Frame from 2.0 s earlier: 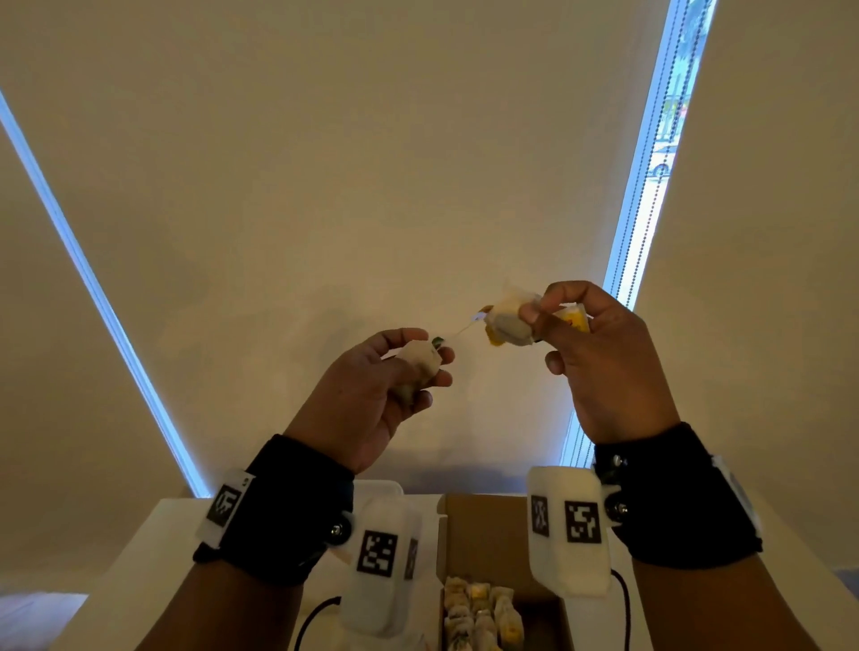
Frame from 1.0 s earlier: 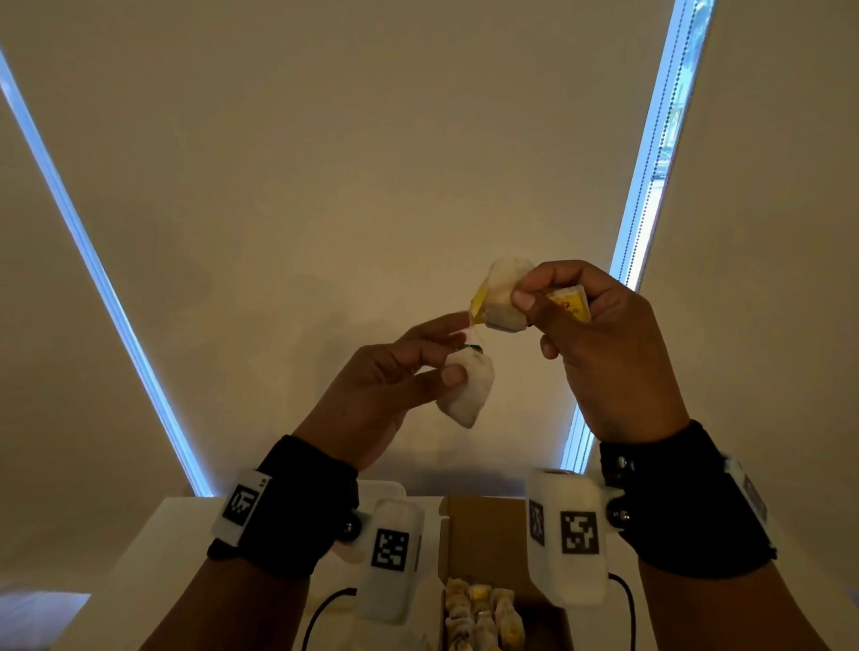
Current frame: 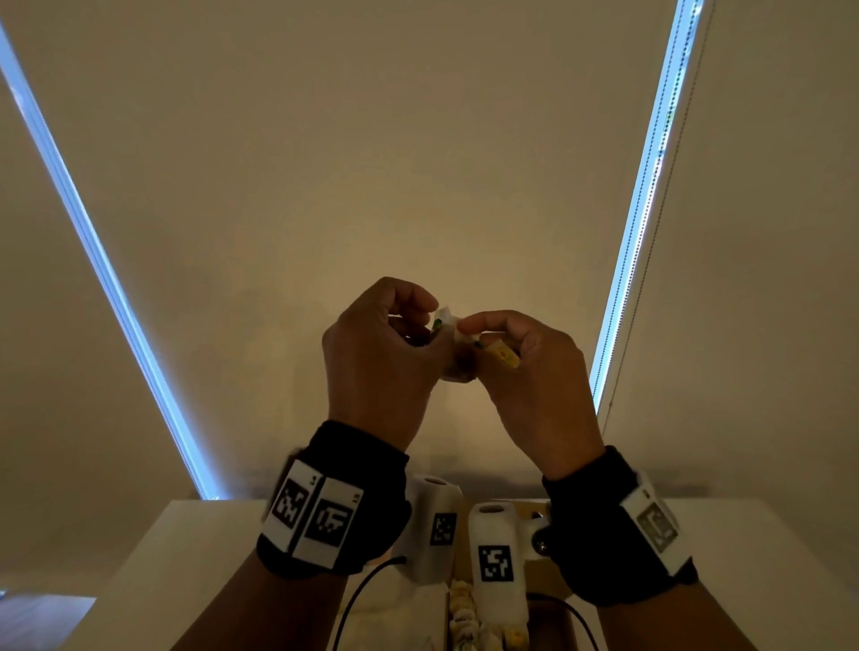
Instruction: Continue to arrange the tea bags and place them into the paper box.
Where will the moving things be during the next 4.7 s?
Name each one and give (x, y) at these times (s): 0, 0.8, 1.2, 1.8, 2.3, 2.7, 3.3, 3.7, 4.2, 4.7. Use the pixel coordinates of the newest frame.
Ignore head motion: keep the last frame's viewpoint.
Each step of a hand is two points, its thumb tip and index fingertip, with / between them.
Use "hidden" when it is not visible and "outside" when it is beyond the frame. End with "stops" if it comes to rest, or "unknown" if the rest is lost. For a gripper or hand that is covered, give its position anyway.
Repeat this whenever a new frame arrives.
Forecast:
white tea bag with green tag: (447, 341) (463, 334) (472, 320) (479, 321) (478, 326) (472, 335) (463, 335) (462, 342) hidden hidden
tea bag with yellow tag: (463, 360) (470, 358) (481, 348) (489, 349) (486, 355) (483, 357) hidden hidden hidden hidden
white tea bag with yellow and red tag: (502, 353) (523, 342) (537, 334) (536, 334) (537, 344) (543, 357) (512, 343) (484, 340) (489, 351) (493, 365)
left hand: (457, 318)/(437, 305) (452, 321)/(447, 304) (453, 319)/(439, 297) (482, 343)/(453, 309) (482, 349)/(491, 318) (469, 356)/(482, 322) (466, 354)/(470, 317) (482, 361)/(479, 314) (489, 357)/(485, 330) (493, 383)/(478, 339)
right hand: (471, 343)/(458, 325) (476, 319)/(475, 311) (496, 309)/(497, 295) (503, 308)/(515, 291) (506, 319)/(513, 306) (529, 338)/(532, 323) (524, 341)/(544, 324) (495, 342)/(500, 335) (486, 347)/(488, 330) (496, 363)/(503, 331)

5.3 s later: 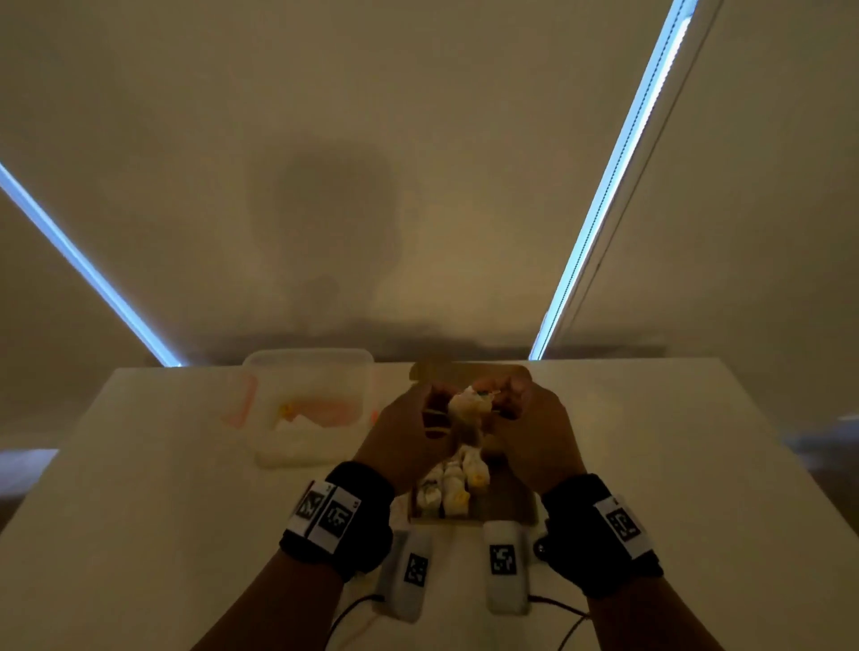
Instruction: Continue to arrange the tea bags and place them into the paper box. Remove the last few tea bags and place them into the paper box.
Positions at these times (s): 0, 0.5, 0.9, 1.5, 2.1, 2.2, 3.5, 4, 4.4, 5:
white tea bag with yellow and red tag: (468, 409) (488, 486) (480, 484) (480, 487) (479, 497) (479, 497) (479, 497) (479, 497) (479, 497) hidden
clear zip bag: hidden (336, 555) (336, 555) (336, 555) (356, 554) (352, 561) (340, 561) (328, 575) (307, 578) (363, 564)
tan tea bag: hidden hidden hidden hidden hidden hidden hidden hidden (351, 528) (340, 457)
left hand: (473, 429)/(463, 403) (475, 494)/(471, 486) (466, 492)/(456, 470) (455, 495)/(456, 470) (341, 602)/(361, 583) (323, 601)/(348, 566) (289, 624)/(320, 542) (271, 601)/(297, 517) (247, 570)/(284, 497) (242, 365)/(326, 379)
right hand: (471, 409)/(473, 392) (504, 488)/(501, 462) (493, 484)/(496, 467) (492, 496)/(496, 470) (392, 573)/(388, 563) (385, 579)/(379, 557) (307, 600)/(309, 586) (316, 593)/(311, 588) (357, 528)/(351, 514) (351, 485)/(338, 465)

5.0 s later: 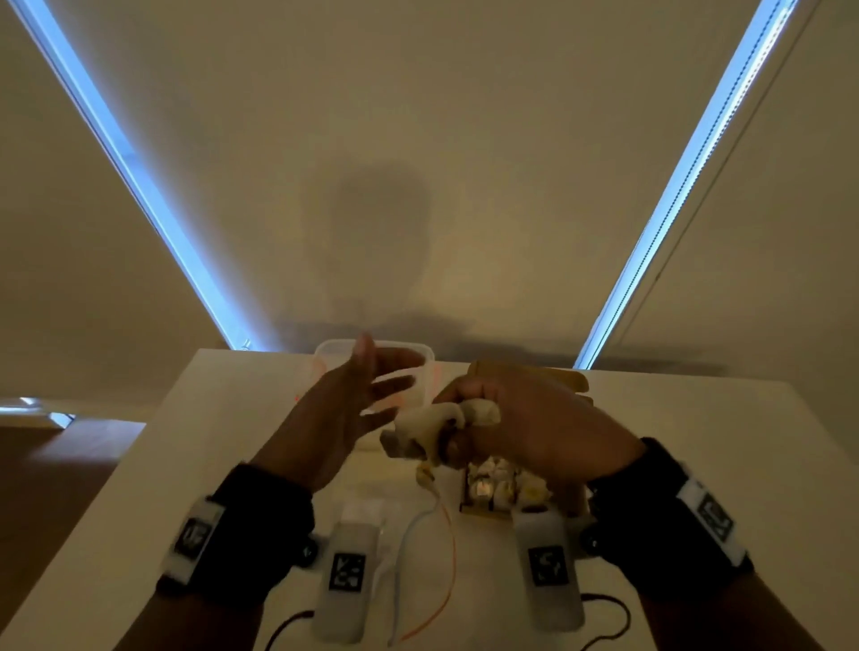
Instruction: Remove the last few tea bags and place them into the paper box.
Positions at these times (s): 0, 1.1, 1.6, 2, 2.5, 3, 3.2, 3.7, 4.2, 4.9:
tan tea bag: (436, 424) (542, 283) (555, 283) (533, 287) (483, 244) (546, 193) (563, 183) (597, 196) (637, 141) (708, 94)
white tea bag with green and red tag: hidden hidden hidden hidden hidden (407, 212) (449, 193) (521, 196) (460, 174) (422, 194)
crumpled tea bags with round tag: (409, 440) (522, 324) (537, 323) (503, 315) (423, 291) (395, 261) (437, 242) (515, 262) (450, 229) (413, 234)
left hand: (370, 332)/(421, 355) (548, 262)/(584, 263) (556, 248)/(562, 238) (531, 263)/(524, 240) (456, 227)/(447, 206) (402, 136)/(422, 179) (441, 114)/(451, 157) (596, 188)/(572, 183) (468, 178)/(486, 123) (442, 177)/(440, 167)
right hand: (446, 450)/(434, 431) (563, 267)/(558, 231) (580, 262)/(589, 251) (565, 279)/(571, 250) (529, 227)/(531, 176) (595, 166)/(584, 117) (608, 154)/(603, 95) (609, 175)/(628, 117) (665, 129)/(692, 42) (766, 61)/outside

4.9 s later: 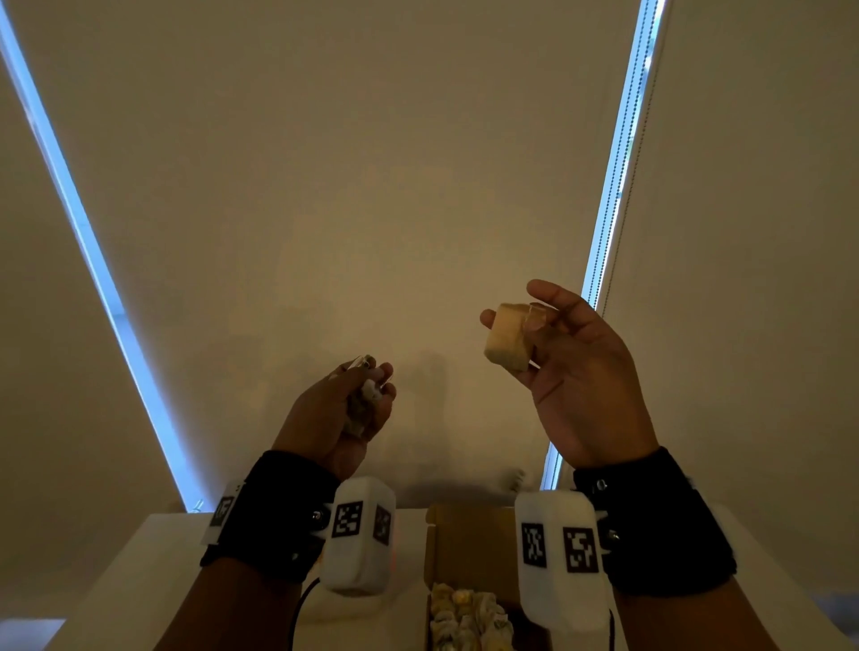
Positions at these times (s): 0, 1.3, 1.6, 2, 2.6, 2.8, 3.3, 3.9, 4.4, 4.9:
tan tea bag: (510, 337) (440, 329) (461, 362) (443, 321) (425, 315) (438, 320) (435, 314) (431, 356) (446, 300) (459, 364)
white tea bag with green and red tag: (365, 383) (396, 317) (417, 335) (400, 311) (396, 304) (413, 309) (394, 301) (410, 333) (407, 295) (417, 346)
crumpled tea bags with round tag: (358, 409) (407, 355) (418, 375) (413, 349) hidden hidden hidden hidden (414, 332) (415, 379)
left hand: (378, 371)/(376, 366) (427, 311)/(432, 316) (449, 328)/(459, 327) (423, 295)/(437, 298) (410, 290)/(417, 285) (423, 300)/(435, 292) (417, 286)/(425, 288) (418, 333)/(430, 332) (421, 262)/(431, 274) (457, 320)/(464, 334)
right hand: (531, 324)/(528, 288) (490, 332)/(474, 341) (504, 300)/(483, 308) (445, 355)/(426, 365) (475, 406)/(443, 380) (483, 375)/(458, 347) (461, 398)/(452, 380) (523, 312)/(505, 305) (456, 412)/(445, 405) (487, 320)/(473, 319)

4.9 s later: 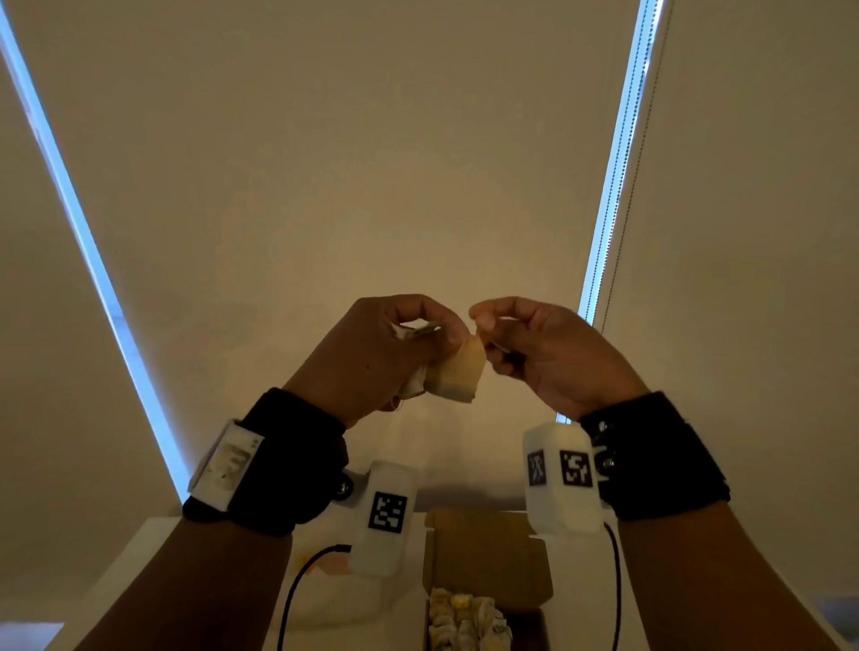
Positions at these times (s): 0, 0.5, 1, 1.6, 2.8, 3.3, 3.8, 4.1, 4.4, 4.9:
tan tea bag: (456, 369) (444, 363) (458, 335) (500, 344) (548, 282) hidden hidden hidden hidden hidden
white tea bag with green and red tag: (413, 352) (418, 336) (414, 325) (419, 331) (485, 297) (449, 346) (445, 326) (430, 344) (435, 287) (436, 215)
crumpled tea bags with round tag: (412, 384) (415, 371) (418, 360) hidden (327, 332) (401, 312) (394, 294) (394, 308) (398, 260) (386, 188)
left hand: (453, 325)/(460, 340) (431, 346)/(446, 336) (429, 307)/(454, 310) (458, 341)/(439, 328) (368, 342)/(365, 332) (441, 316)/(445, 323) (427, 290)/(433, 301) (431, 307)/(441, 309) (426, 259)/(434, 268) (412, 183)/(420, 195)
right hand: (484, 325)/(470, 324) (468, 319)/(463, 306) (459, 317)/(467, 325) (485, 325)/(457, 313) (504, 270)/(507, 283) (456, 326)/(465, 334) (465, 301)/(457, 364) (479, 281)/(476, 319) (467, 241)/(452, 283) (452, 288)/(436, 328)

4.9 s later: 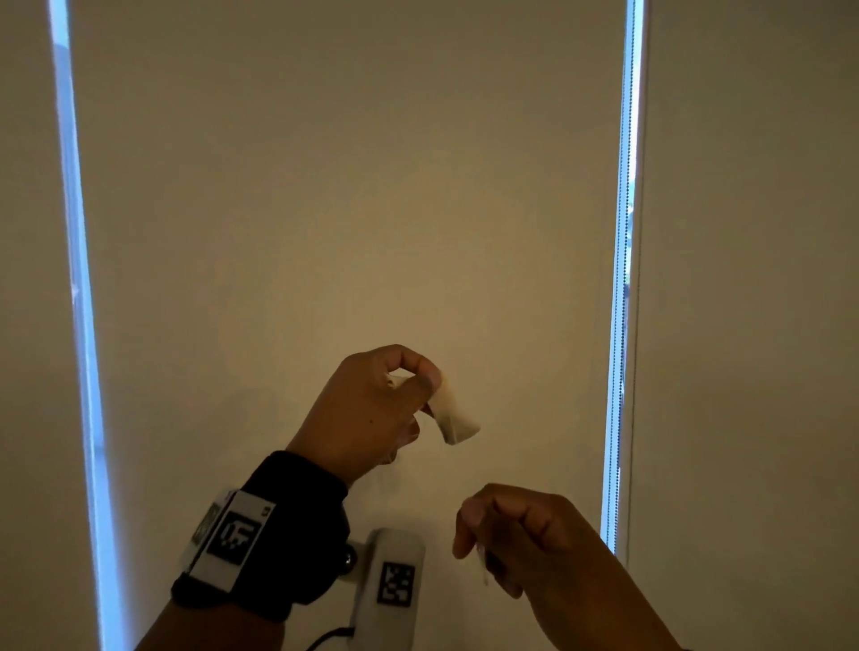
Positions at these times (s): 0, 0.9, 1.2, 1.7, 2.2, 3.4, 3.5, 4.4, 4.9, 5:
white tea bag with green and red tag: (452, 413) (468, 454) (454, 451) (464, 436) (475, 428) (463, 440) (462, 436) (506, 451) (488, 495) (492, 483)
crumpled tea bags with round tag: (400, 380) (431, 412) (426, 423) (414, 406) (419, 421) (400, 432) (400, 430) (387, 464) (403, 506) (409, 511)
left hand: (426, 375)/(435, 386) (482, 407)/(484, 411) (465, 414)/(475, 434) (450, 396)/(464, 413) (469, 419)/(464, 426) (450, 432)/(443, 439) (451, 429)/(441, 435) (369, 380)/(421, 424) (413, 404)/(455, 464) (430, 420)/(454, 487)
right hand: (476, 511)/(457, 553) (498, 394)/(508, 435) (489, 405)/(483, 427) (470, 414)/(471, 429) (485, 407)/(481, 423) (475, 433)/(487, 420) (475, 438)/(491, 430) (503, 436)/(491, 409) (432, 488)/(419, 465) (438, 475)/(428, 465)

